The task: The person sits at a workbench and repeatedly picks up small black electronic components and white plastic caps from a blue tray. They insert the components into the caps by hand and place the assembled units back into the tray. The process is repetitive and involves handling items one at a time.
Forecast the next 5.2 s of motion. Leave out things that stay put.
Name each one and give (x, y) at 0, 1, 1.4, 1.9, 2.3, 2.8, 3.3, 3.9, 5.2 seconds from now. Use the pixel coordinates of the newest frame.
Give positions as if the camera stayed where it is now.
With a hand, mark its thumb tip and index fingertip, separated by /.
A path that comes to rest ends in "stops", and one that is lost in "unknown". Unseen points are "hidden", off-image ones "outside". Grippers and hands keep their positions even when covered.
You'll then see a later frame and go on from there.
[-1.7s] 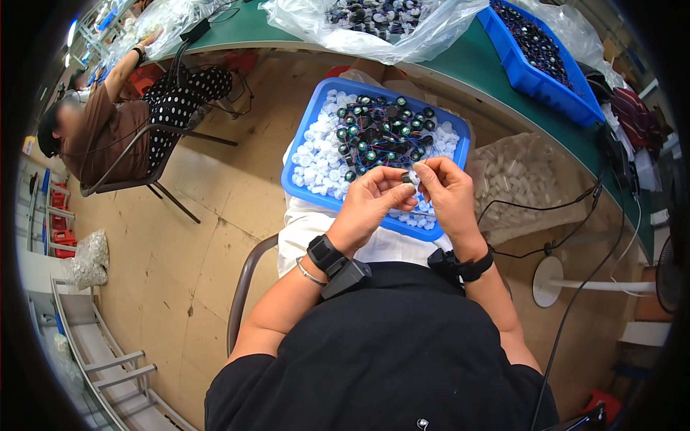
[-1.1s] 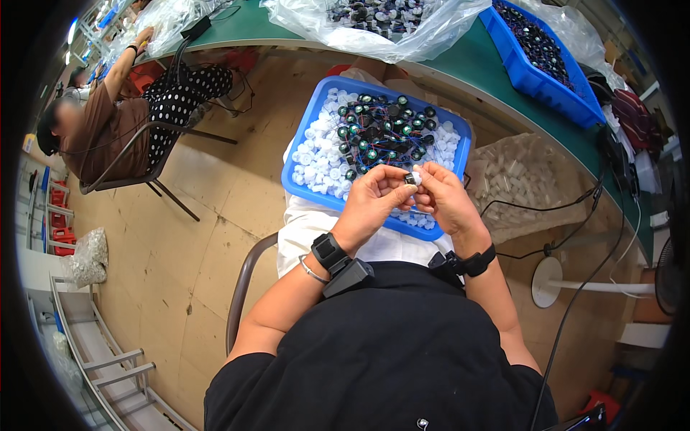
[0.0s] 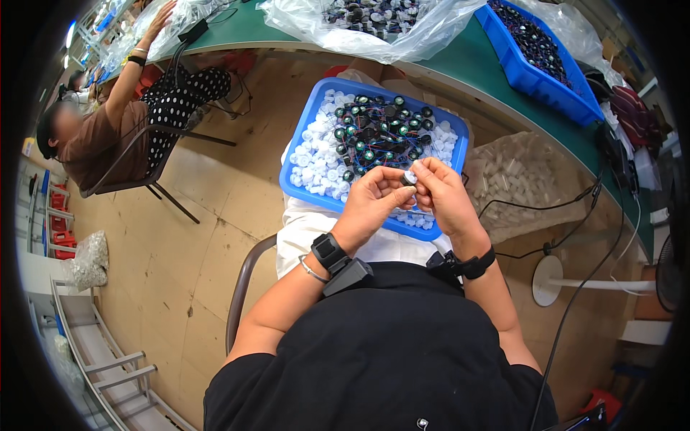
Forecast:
black wired electronic component: (408, 181) (406, 167) (409, 180) (405, 181) (372, 14) hidden hidden hidden hidden
black wired electronic component: hidden hidden hidden hidden (372, 212) (369, 214) (418, 179) hidden (429, 200)
left hand: (409, 188)/(407, 176) (409, 173)/(409, 170) (398, 173)/(404, 185) (392, 165)/(409, 182) (377, 24)/(392, 43) (362, 116)/(368, 117) (386, 203)/(388, 192) (388, 183)/(398, 183) (371, 178)/(385, 171)
right hand: (420, 162)/(413, 172) (416, 170)/(406, 157) (402, 188)/(401, 168) (403, 188)/(407, 171) (441, 158)/(446, 140) (377, 227)/(372, 210) (426, 171)/(417, 172) (417, 178)/(415, 153) (407, 192)/(409, 192)

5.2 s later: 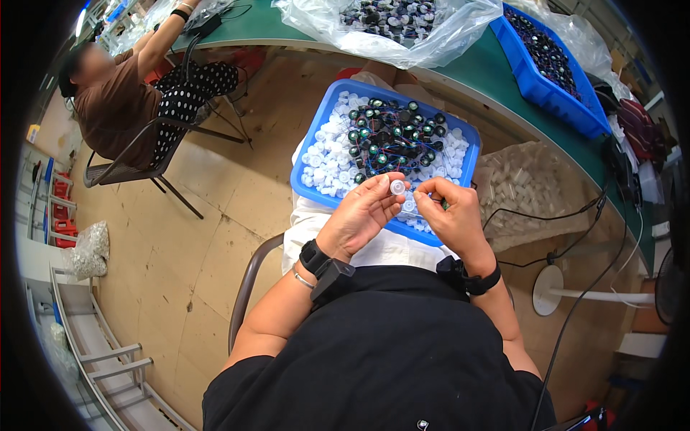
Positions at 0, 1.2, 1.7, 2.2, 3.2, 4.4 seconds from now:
black wired electronic component: (443, 204) (434, 198) (431, 197) (435, 195) (433, 194) (428, 201)
left hand: (385, 180)/(398, 174) (400, 189)/(406, 178) (401, 190)/(403, 174) (393, 181)/(398, 171) stops

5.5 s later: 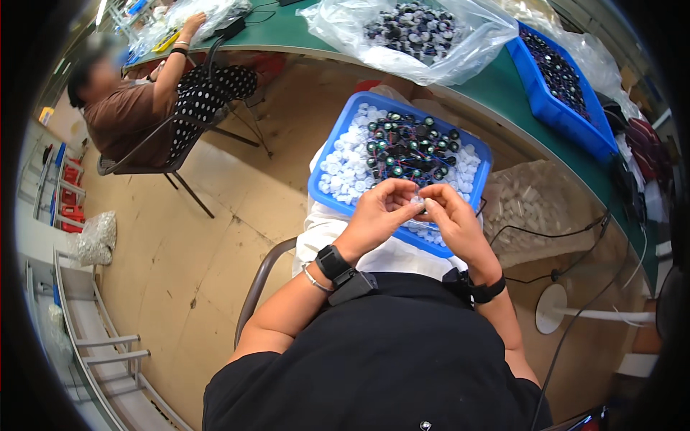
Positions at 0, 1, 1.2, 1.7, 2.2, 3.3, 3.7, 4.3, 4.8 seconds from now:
white plastic cap: (417, 200) (429, 199) (430, 200) (431, 201) (433, 198) hidden hidden hidden hidden
left hand: (417, 208)/(415, 189) (418, 199)/(425, 198) (424, 205)/(426, 196) (425, 210)/(423, 197) (428, 213)/(425, 201) (418, 186)/(435, 200) (408, 8)/(424, 20) (415, 23)/(422, 33) (375, 203)/(375, 190)
right hand: (427, 202)/(424, 196) (435, 189)/(432, 194) (437, 190)/(430, 195) (435, 189)/(432, 199) (435, 191)/(433, 199) (425, 205)/(429, 191) (534, 63)/(511, 55) (414, 204)/(405, 197) (416, 199)/(411, 195)

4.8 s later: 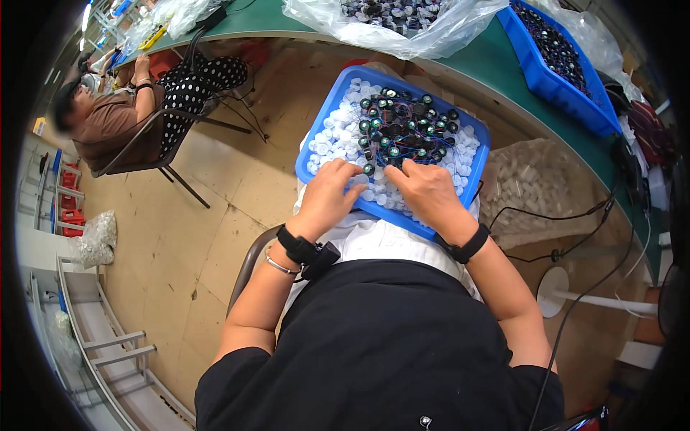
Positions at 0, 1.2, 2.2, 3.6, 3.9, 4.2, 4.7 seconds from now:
black wired electronic component: hidden (412, 177) hidden (454, 197) stops
white plastic cap: hidden (395, 168) (426, 183) (413, 179) (414, 180) (418, 182) (418, 184)
left hand: (362, 187)/(361, 172) (390, 161)/(396, 155) (423, 179)/(429, 175) (405, 169)/(413, 167) (405, 171)/(415, 168) (409, 175)/(419, 172) (410, 178)/(419, 176)
right hand: (404, 181)/(399, 176) (432, 172)/(426, 171) (430, 192)/(427, 195) (438, 189)/(437, 188) stops

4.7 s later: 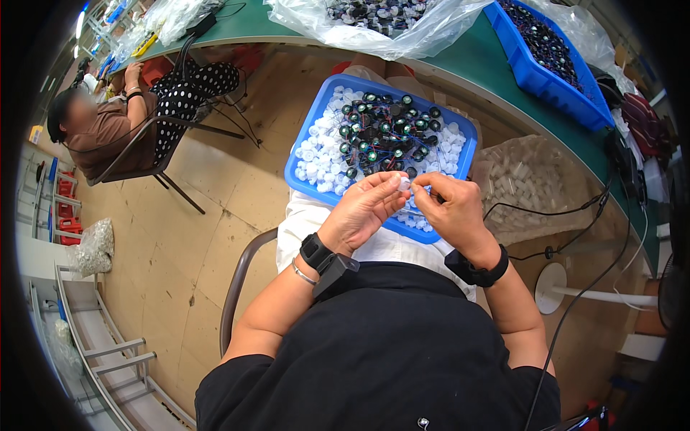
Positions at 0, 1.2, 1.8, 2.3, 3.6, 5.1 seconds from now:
right hand: (420, 188)/(420, 187) (418, 186)/(423, 185) (420, 186)/(421, 185) (419, 185)/(421, 186) (413, 187)/(416, 172) (415, 185)/(416, 189)

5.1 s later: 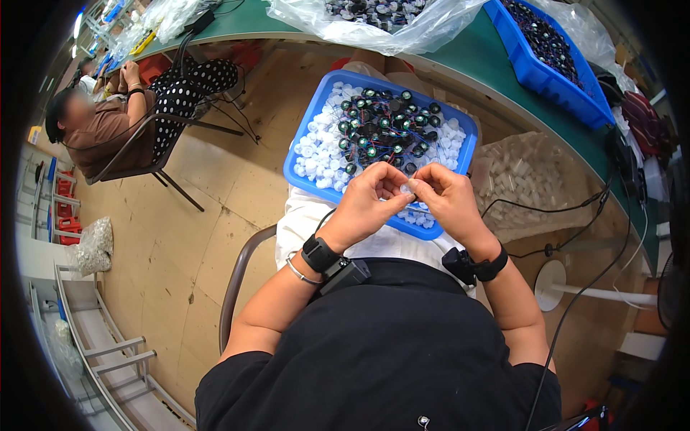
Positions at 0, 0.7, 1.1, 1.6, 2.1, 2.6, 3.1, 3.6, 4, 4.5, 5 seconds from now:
black wired electronic component: hidden hidden hidden hidden (413, 186) (409, 169) (409, 176) stops
white plastic cap: (406, 189) (404, 186) (404, 187) (406, 188) (406, 185) (412, 177) (417, 176) stops
left hand: (409, 198)/(404, 181) (407, 193)/(400, 178) (407, 196)/(401, 178) (408, 196)/(402, 180) (409, 192)/(400, 180) (406, 177)/(405, 173) (408, 186)/(407, 168) stops
right hand: (415, 181)/(416, 184) (416, 182)/(421, 179) (417, 185)/(417, 179) (418, 186)/(418, 182) (427, 173)/(430, 170) (419, 173)/(420, 170) (423, 168)/(420, 173) (422, 166)/(418, 174) (421, 168)/(415, 173) stops

